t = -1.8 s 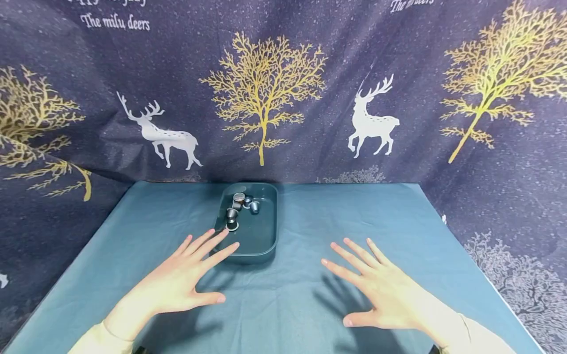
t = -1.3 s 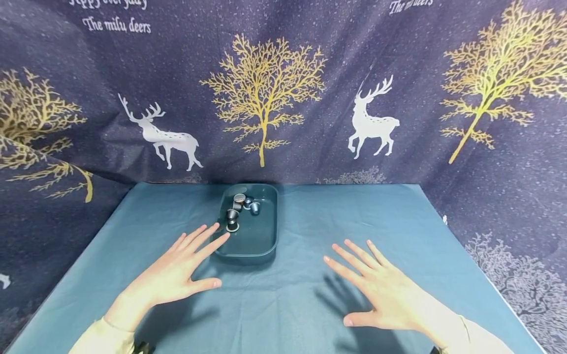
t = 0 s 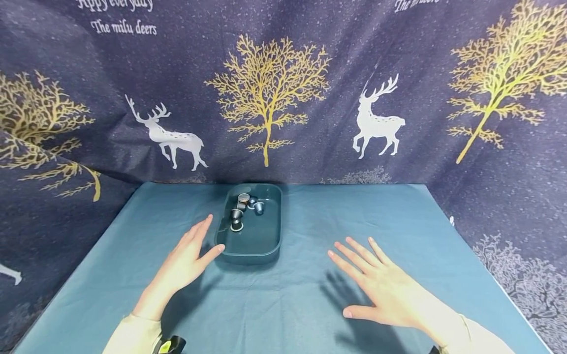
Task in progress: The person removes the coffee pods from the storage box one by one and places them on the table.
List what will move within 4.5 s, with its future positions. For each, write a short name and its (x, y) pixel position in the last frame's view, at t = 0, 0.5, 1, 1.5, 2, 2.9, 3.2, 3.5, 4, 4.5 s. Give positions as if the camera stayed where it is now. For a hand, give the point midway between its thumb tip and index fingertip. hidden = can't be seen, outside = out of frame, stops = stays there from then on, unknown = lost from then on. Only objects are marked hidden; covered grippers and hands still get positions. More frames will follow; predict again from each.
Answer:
dark teal storage box: (250, 223) (250, 223) (250, 223) (250, 223) (249, 224) (248, 231) (247, 234) (246, 236) (244, 240) (243, 244)
left hand: (216, 231) (213, 234) (214, 239) (216, 241) (216, 243) (212, 251) (211, 253) (210, 256) (210, 259) (209, 264)
right hand: (335, 284) (337, 283) (338, 282) (337, 282) (335, 283) (322, 271) (318, 269) (308, 268) (289, 260) (282, 258)

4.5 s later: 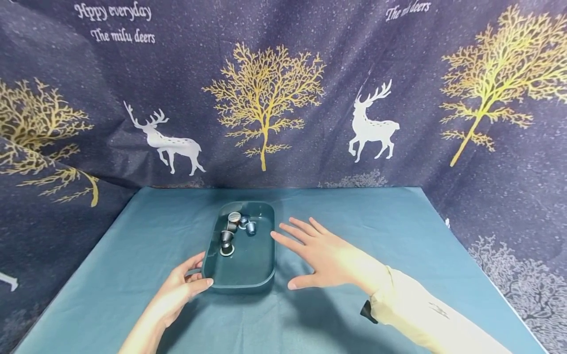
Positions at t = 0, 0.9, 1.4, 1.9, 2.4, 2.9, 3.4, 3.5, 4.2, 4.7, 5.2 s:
dark green coffee pod: (227, 249) (227, 249) (227, 249) (227, 249) (227, 249) (225, 252) (225, 253) (225, 252) (226, 250) (226, 243) (234, 239)

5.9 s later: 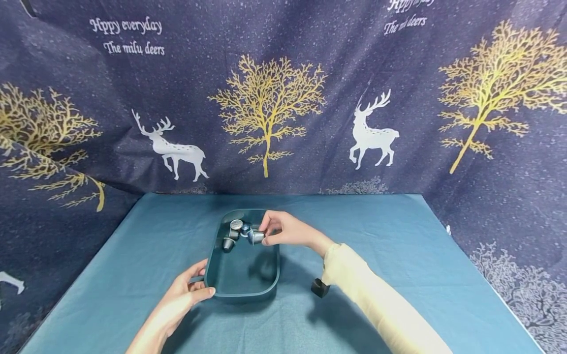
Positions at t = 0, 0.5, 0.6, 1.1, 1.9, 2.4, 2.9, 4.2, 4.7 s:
dark green coffee pod: (257, 237) (268, 236) (268, 236) (277, 228) (296, 222) (299, 221) (301, 223) (297, 231) (297, 231)
right hand: (261, 238) (262, 232) (264, 233) (275, 230) (294, 223) (296, 224) (297, 227) (295, 235) (292, 230)

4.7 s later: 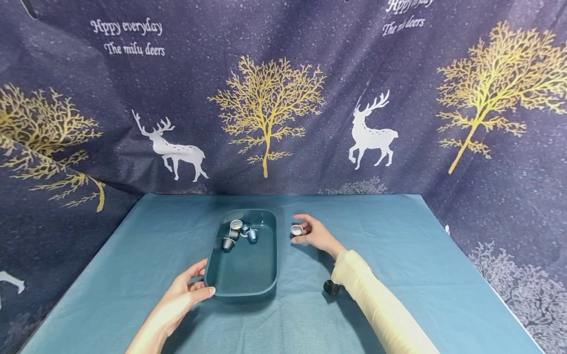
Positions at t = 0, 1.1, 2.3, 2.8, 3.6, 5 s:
right hand: (292, 230) (290, 220) (259, 203) (240, 209) (241, 228) (239, 227)

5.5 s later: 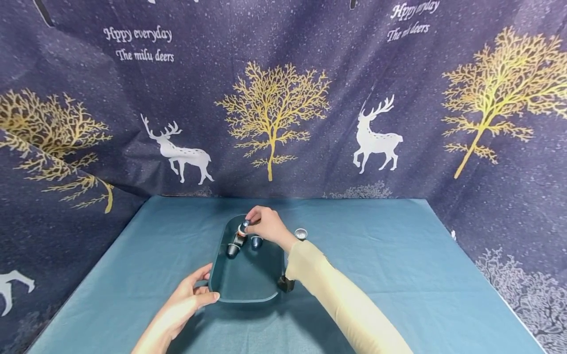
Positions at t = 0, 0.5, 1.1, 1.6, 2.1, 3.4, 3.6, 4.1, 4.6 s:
blue coffee pod: (245, 226) (255, 225) (273, 230) (285, 228) (301, 227) (317, 234) stops
right hand: (243, 226) (252, 222) (270, 229) (285, 229) (300, 228) (315, 236) stops

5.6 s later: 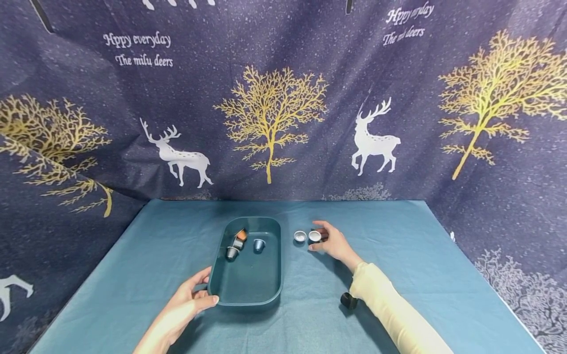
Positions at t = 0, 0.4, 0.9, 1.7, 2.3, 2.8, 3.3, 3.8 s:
right hand: (310, 235) (310, 235) (311, 227) (303, 213) (291, 211) (280, 211) (267, 213) (255, 220)

